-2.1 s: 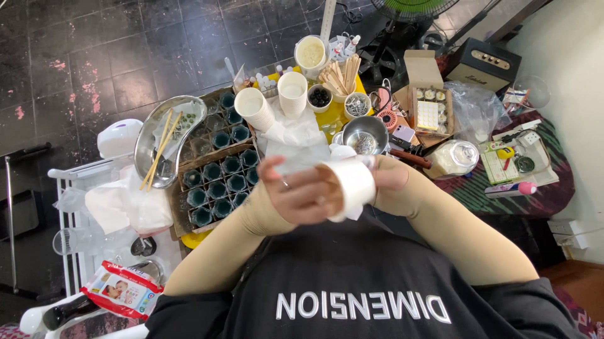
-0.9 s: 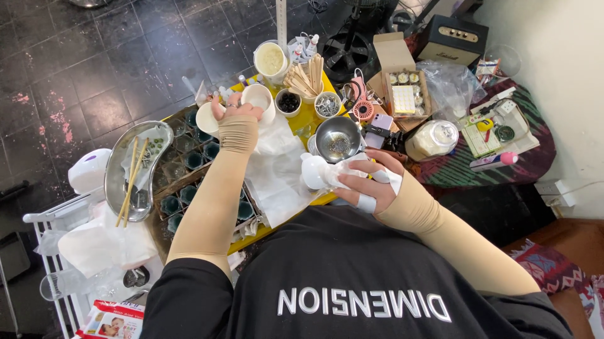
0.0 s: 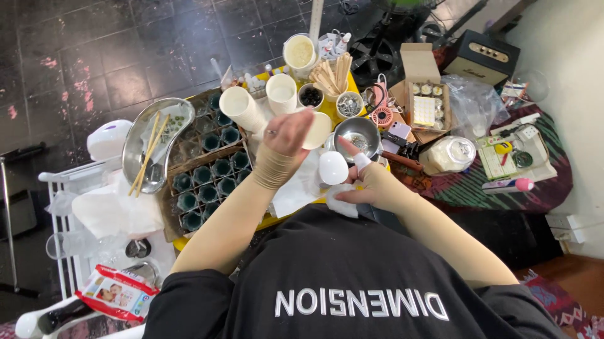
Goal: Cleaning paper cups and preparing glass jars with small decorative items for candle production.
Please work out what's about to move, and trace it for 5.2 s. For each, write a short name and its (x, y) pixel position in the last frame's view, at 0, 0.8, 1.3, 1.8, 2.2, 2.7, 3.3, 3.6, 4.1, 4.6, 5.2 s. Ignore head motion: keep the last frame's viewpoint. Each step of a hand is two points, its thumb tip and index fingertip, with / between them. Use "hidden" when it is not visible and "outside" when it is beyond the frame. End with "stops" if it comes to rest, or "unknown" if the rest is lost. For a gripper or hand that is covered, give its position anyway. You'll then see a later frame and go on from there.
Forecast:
white paper cup: (312, 130) (319, 124) (322, 130) (311, 122) (290, 132) (304, 169) (295, 177) (294, 176) (246, 189) (252, 207) (242, 221)
white tissue wipe: (342, 201) (334, 202) (339, 201) (341, 199) (368, 187) hidden hidden hidden hidden hidden hidden
left hand: (308, 141)/(311, 113) (325, 140)/(318, 135) (331, 144)/(316, 141) (314, 137)/(297, 120) (301, 149)/(263, 106) (309, 182)/(315, 143) (301, 196)/(291, 162) (278, 161)/(293, 148) (253, 206)/(243, 170) (237, 176)/(265, 185) (229, 195)/(255, 196)
right hand: (341, 199)/(341, 140) (320, 191)/(318, 154) (322, 188)/(321, 170) (326, 189)/(323, 172) (361, 178)/(356, 151) (333, 187)/(322, 181) (313, 193)/(299, 189) (307, 209)/(293, 196) (266, 236)/(258, 209) (264, 231)/(253, 227) (252, 248)/(247, 240)

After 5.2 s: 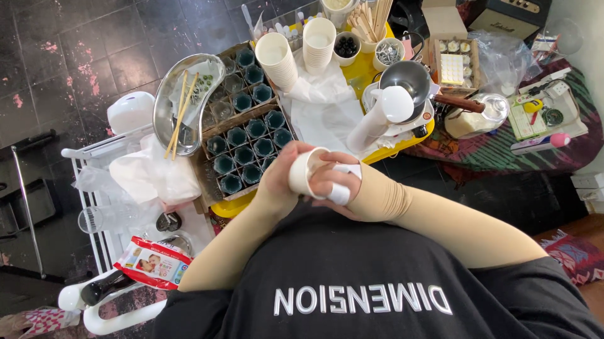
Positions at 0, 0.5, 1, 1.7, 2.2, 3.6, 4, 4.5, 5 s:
white paper cup: (307, 173) (344, 160) (375, 136) (370, 108) (297, 74) (278, 39) hidden hidden hidden
white tissue wipe: hidden (341, 159) (366, 138) (404, 107) (401, 124) (404, 144) (374, 163) (262, 198) (249, 196)
left hand: (289, 148)/(313, 150) (352, 190)/(338, 122) (380, 155)/(370, 111) (365, 118)/(357, 92) (320, 82)/(268, 65) (342, 135)/(334, 126) (364, 174)/(364, 163) (260, 204)/(244, 200) (253, 211)/(250, 200)
right hand: (319, 201)/(316, 190) (363, 192)/(357, 172) (397, 150)/(375, 148) (428, 104)/(395, 89) (433, 131)/(415, 132) (412, 149)/(414, 134) (384, 168)/(387, 151) (333, 180)/(330, 169) (330, 173)/(330, 167)

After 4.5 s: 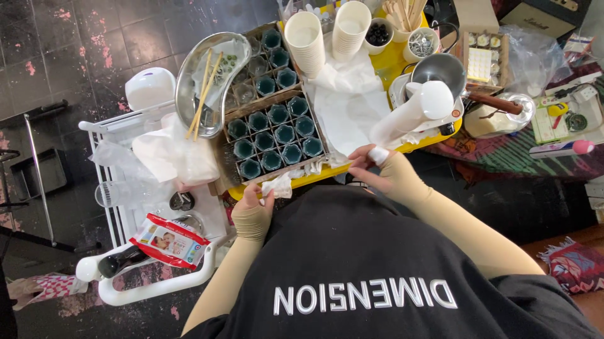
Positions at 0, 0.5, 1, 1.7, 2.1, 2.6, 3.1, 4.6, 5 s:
white tissue wipe: (277, 186) (264, 184) hidden hidden hidden hidden hidden hidden hidden
stack of white paper cups: (306, 43) (306, 43) (306, 43) (306, 43) (306, 43) (306, 43) (306, 43) (309, 22) (324, 23)
thin metal rod: (319, 130) (319, 130) (319, 130) (333, 123) (331, 116) (335, 117) outside (380, 61) (386, 56)
left hand: (274, 192)/(259, 187) (266, 199)/(265, 188) (253, 192)/(253, 188) (281, 167)/(282, 160) (345, 121)/(357, 121) (339, 116)/(364, 125) (293, 155)/(304, 150) (331, 50)/(292, 22) (339, 58)/(310, 26)
right hand: (354, 174)/(352, 163) (350, 166)/(350, 160) (332, 163)/(328, 160) (342, 148)/(347, 146) (366, 162)/(363, 158) (353, 154)/(344, 149) outside (425, 95)/(436, 94) (433, 97)/(443, 95)

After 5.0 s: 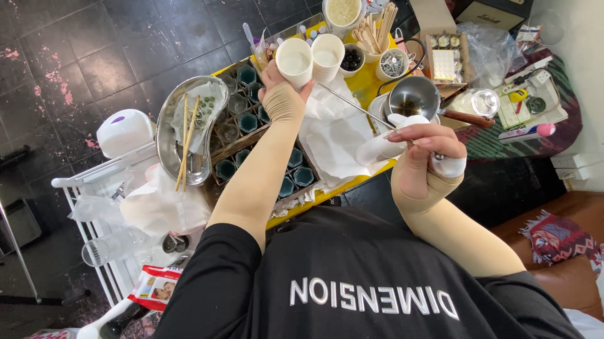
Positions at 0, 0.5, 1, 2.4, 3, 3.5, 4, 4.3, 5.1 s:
stack of white paper cups: (294, 64) (279, 67) stops
thin metal rod: (363, 110) (348, 104) (248, 60) hidden hidden (252, 67) (257, 78) (252, 81) (251, 80)
left hand: (312, 85)/(279, 58) (311, 97)/(255, 67) (271, 194)/(247, 175) (262, 197)/(252, 182) (264, 198)/(254, 183) stops
right hand: (413, 146)/(424, 144) (406, 136)/(412, 127) (250, 57)/(251, 56) (240, 52)/(240, 55) (238, 46)/(239, 52) (256, 59)/(254, 61) (259, 73)/(259, 76) (253, 76)/(253, 79) (252, 72)/(252, 76)

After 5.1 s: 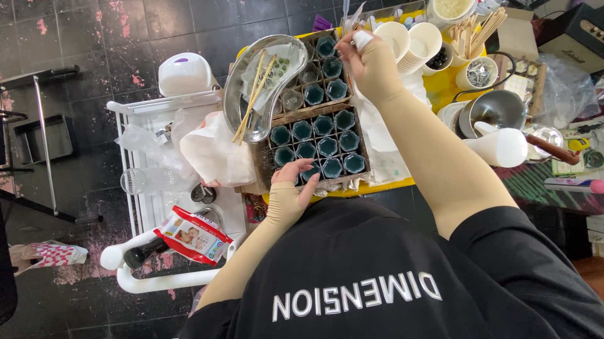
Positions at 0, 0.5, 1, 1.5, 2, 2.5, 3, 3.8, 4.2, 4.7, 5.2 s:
thin metal rod: (333, 56) (333, 78) (334, 77) (335, 76) (319, 78) (313, 81) (313, 80) (345, 78) (348, 83) (351, 80) (342, 121)
right hand: (342, 47)/(340, 51) (344, 68)/(341, 70) (346, 70)/(344, 73) (350, 65)/(346, 69) (329, 68)/(327, 70) (324, 73)/(322, 76) (324, 73)/(322, 76) (377, 62)/(369, 62) (386, 67)/(380, 65) (391, 67)/(383, 64) (391, 111)/(386, 108)

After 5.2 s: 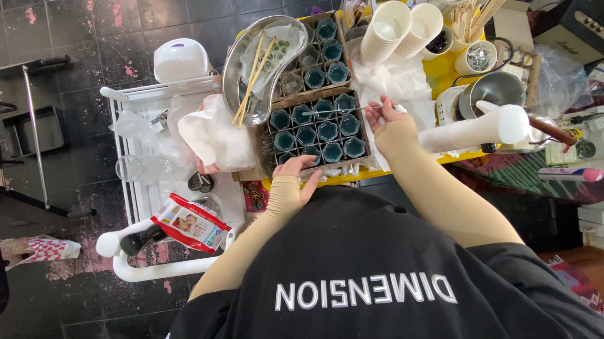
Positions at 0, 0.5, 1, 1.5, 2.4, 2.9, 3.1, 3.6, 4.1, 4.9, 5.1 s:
thin metal rod: (340, 110) (333, 107) (333, 109) (331, 108) (339, 93) stops
wooden chopsticks: (254, 78) (254, 78) (254, 78) (254, 78) (258, 56) (247, 62) (251, 59) (248, 117) (246, 108) stops
left hand: (319, 175)/(313, 158) (319, 177)/(314, 160) (318, 177)/(313, 160) (319, 176)/(313, 158) (250, 82)/(244, 82) (245, 89)/(225, 74) (251, 85)/(237, 69) (259, 65)/(257, 59) (259, 60)/(258, 51) (259, 44)/(258, 48) (281, 75)/(280, 72)
right hand: (389, 100)/(384, 97) (377, 94)/(374, 95) (370, 99)/(372, 95) (362, 101)/(365, 94) (375, 131)/(381, 118) (366, 132)/(368, 120) (366, 133)/(368, 122) (369, 136)/(368, 127) (367, 137)/(365, 130) (358, 124)/(356, 118) (341, 115)/(337, 111)

